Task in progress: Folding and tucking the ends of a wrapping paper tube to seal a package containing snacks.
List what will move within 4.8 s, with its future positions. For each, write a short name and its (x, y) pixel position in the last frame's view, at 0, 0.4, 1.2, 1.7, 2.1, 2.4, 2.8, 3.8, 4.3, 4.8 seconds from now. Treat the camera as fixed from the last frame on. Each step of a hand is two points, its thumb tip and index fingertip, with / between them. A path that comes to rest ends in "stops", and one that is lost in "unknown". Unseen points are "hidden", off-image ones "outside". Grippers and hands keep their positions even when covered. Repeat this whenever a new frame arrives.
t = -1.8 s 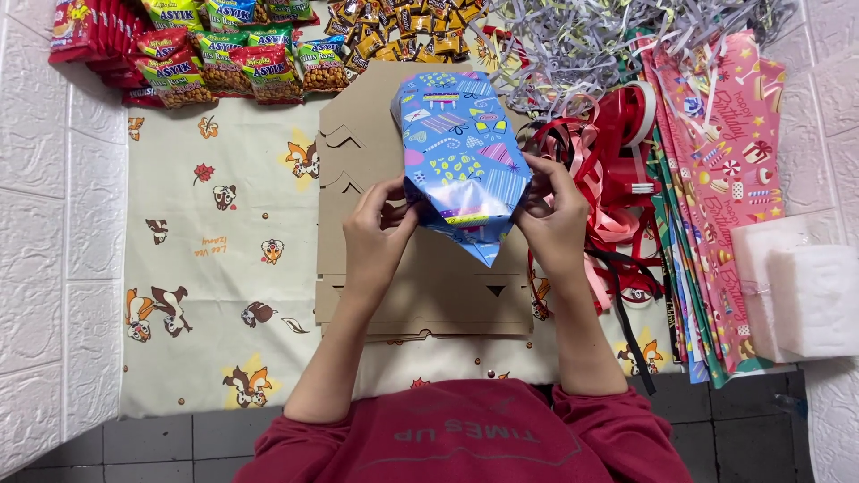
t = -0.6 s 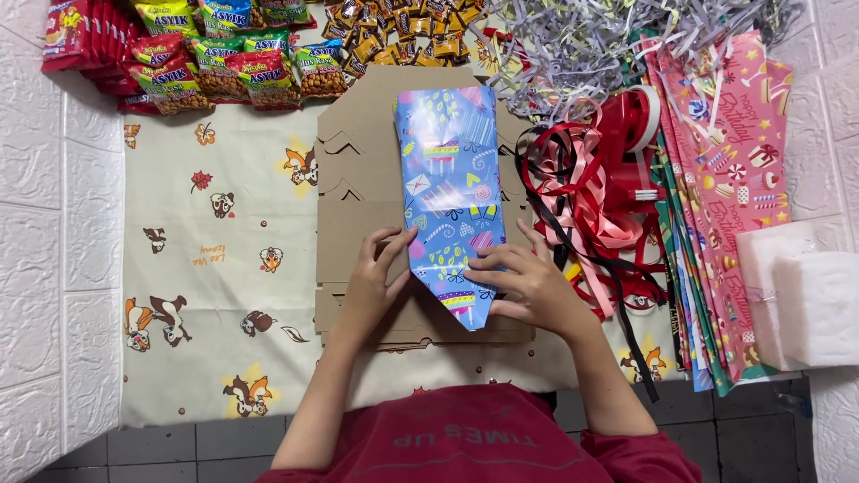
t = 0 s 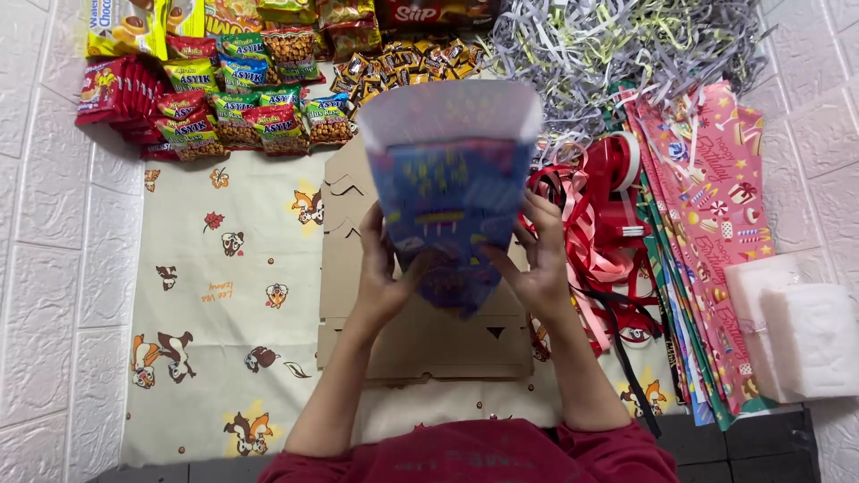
box wrapped in blue birthday paper: (450, 195) (462, 243) (460, 222) (456, 223) (474, 210) (473, 204) (463, 198) (451, 192) (445, 191) (452, 219)
left hand: (433, 256)/(383, 194) (381, 285)/(360, 220) (421, 282)/(426, 280) (400, 270)/(395, 232) (405, 224)/(439, 189) (414, 223)/(442, 190) (429, 225)/(438, 183) (397, 212)/(414, 189) (391, 217)/(407, 191) (415, 283)/(410, 228)
right hand: (484, 247)/(521, 192) (498, 285)/(540, 221) (496, 280)/(520, 260) (493, 320)/(530, 247) (506, 223)/(568, 154) (507, 209)/(575, 150) (502, 207)/(564, 147) (409, 262)/(431, 232) (416, 272)/(432, 246) (504, 215)/(491, 197)

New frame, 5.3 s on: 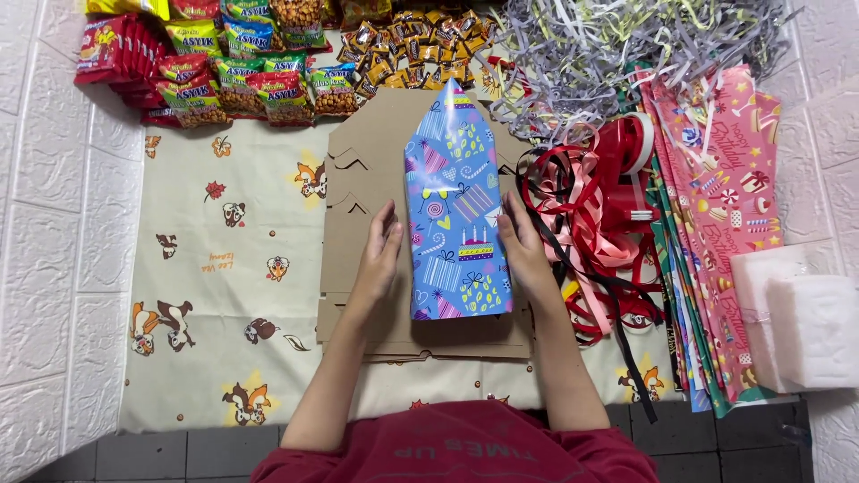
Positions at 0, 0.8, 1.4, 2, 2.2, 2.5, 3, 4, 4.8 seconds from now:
box wrapped in blue birthday paper: (456, 204) (462, 225) (447, 219) (440, 175) (436, 175) (436, 165) (429, 161) (433, 162) (431, 177)
left hand: (402, 227)/(393, 203) (403, 269)/(370, 183) (404, 244)/(370, 171) (403, 246)/(406, 206) (396, 247)/(403, 202) (393, 246)/(405, 204) (398, 236)/(403, 204) (393, 240)/(394, 239) (407, 244)/(417, 235)
right hand: (497, 219)/(507, 193) (502, 238)/(539, 213) (535, 234)/(523, 172) (488, 241)/(496, 195) (505, 237)/(492, 199) (404, 270)/(411, 233) (414, 237)/(411, 243) (395, 237)/(394, 236) (490, 237)/(483, 213)

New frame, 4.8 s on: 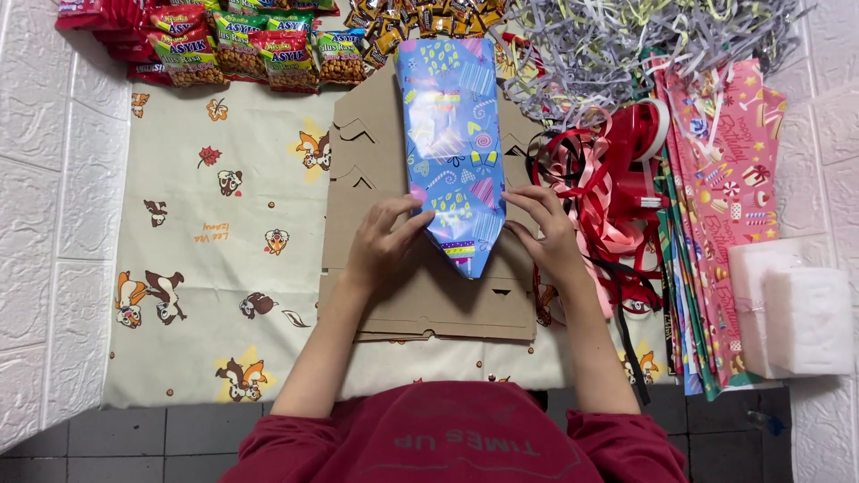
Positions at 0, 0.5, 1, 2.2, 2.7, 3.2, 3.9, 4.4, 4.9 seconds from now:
left hand: (421, 220)/(433, 211) (433, 216)/(440, 218) (433, 217)/(436, 218) (449, 226)/(457, 233) (458, 227)/(451, 237) (461, 238)/(452, 244) (464, 235)/(459, 243) (460, 248)/(460, 248) (459, 254)/(456, 258)
right hand: (507, 217)/(504, 191) (506, 206)/(504, 194) (474, 255)/(483, 210) (492, 235)/(490, 242) (487, 240)/(486, 246) (474, 285)/(479, 251) (476, 239)/(474, 238) (472, 237)/(478, 246) (470, 256)/(482, 253)

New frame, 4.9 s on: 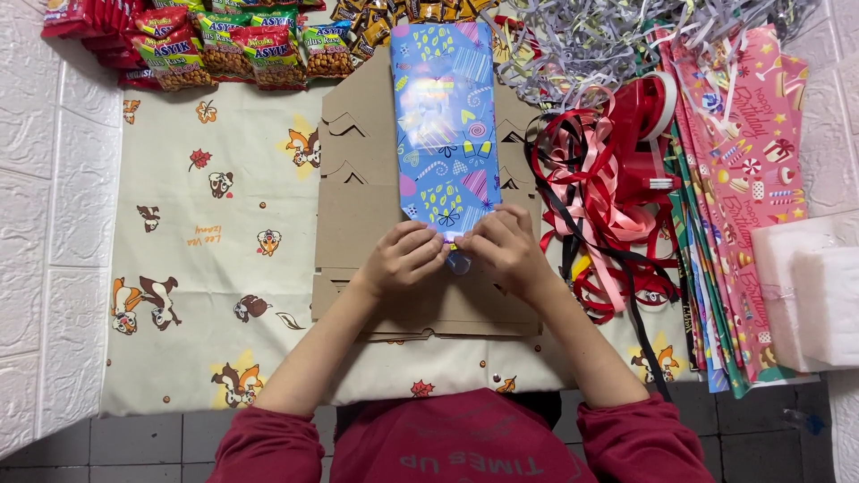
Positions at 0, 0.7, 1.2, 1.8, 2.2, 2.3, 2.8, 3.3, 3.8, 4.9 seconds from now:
box wrapped in blue birthday paper: (444, 134) (446, 130) (445, 126) (448, 118) (450, 120) (452, 123) (453, 125) (454, 118) (456, 108) (467, 143)
left hand: (445, 246)/(442, 251) (446, 235)/(447, 209) (440, 216)/(445, 170) (448, 241)/(452, 225) (452, 230)/(455, 235) (451, 227)/(454, 233) (442, 204)/(449, 217) (443, 200)/(456, 165) (438, 181)/(441, 141) (447, 245)/(413, 184)
right hand: (455, 247)/(468, 244) (457, 225)/(453, 201) (465, 218)/(493, 167) (470, 210)/(494, 174) (467, 208)/(489, 174) (464, 211)/(470, 186) (468, 226)/(464, 197) (478, 200)/(479, 170) (514, 192)/(524, 163) (462, 263)/(499, 179)

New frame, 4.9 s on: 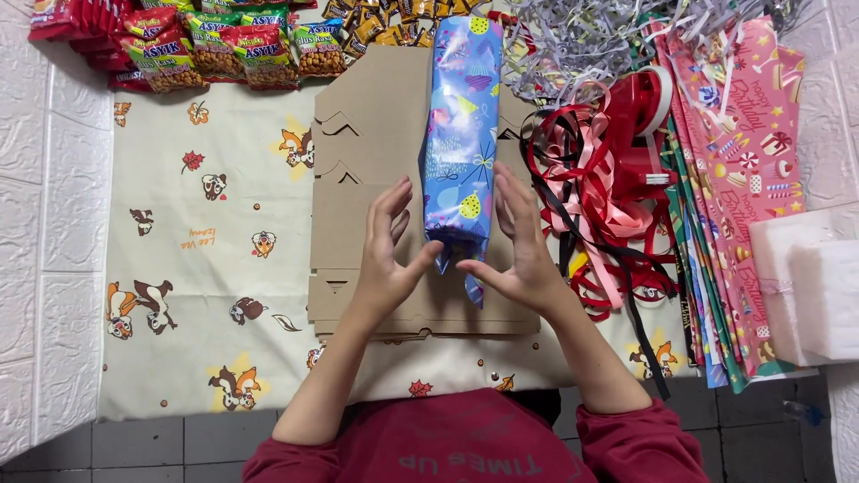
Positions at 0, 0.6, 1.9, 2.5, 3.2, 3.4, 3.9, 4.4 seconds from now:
box wrapped in blue birthday paper: (462, 141) (464, 141) (428, 164) (458, 190) (455, 185) (454, 188) (435, 126) (432, 130)
left hand: (442, 245)/(408, 184) (446, 246)/(459, 216) (358, 227)/(348, 211) (416, 247)/(405, 170) (418, 244)/(410, 175) (413, 248)/(408, 176) (408, 214)/(411, 156) (453, 225)/(466, 217)
right hand: (458, 262)/(494, 177) (467, 244)/(477, 190) (508, 209)/(501, 172) (492, 229)/(520, 158) (487, 235)/(517, 156) (498, 230)/(522, 157) (495, 194)/(499, 135) (479, 258)/(486, 238)

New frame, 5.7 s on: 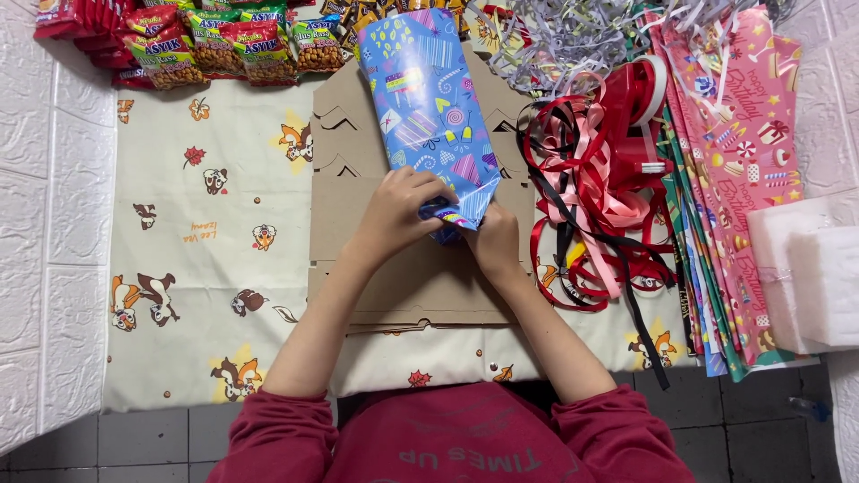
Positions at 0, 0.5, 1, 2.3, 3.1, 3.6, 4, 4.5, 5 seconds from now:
box wrapped in blue birthday paper: (427, 118) (426, 123) (426, 125) (432, 132) (457, 126) (471, 132) (468, 194) (461, 188) (455, 182)
left hand: (435, 218)/(451, 201) (422, 226)/(436, 180) (419, 201)/(445, 172) (399, 220)/(398, 189) (391, 204)/(369, 113) (420, 201)/(413, 162) (424, 221)/(427, 204) (431, 233)/(432, 229) (426, 228)/(428, 235)
right hand: (452, 217)/(466, 216) (466, 251)/(480, 244) (451, 254)/(469, 251) (493, 201)/(489, 168) (529, 173)/(536, 120) (515, 191)/(555, 134) (514, 218)/(561, 163) (520, 237)/(501, 227) (522, 269)/(574, 173)

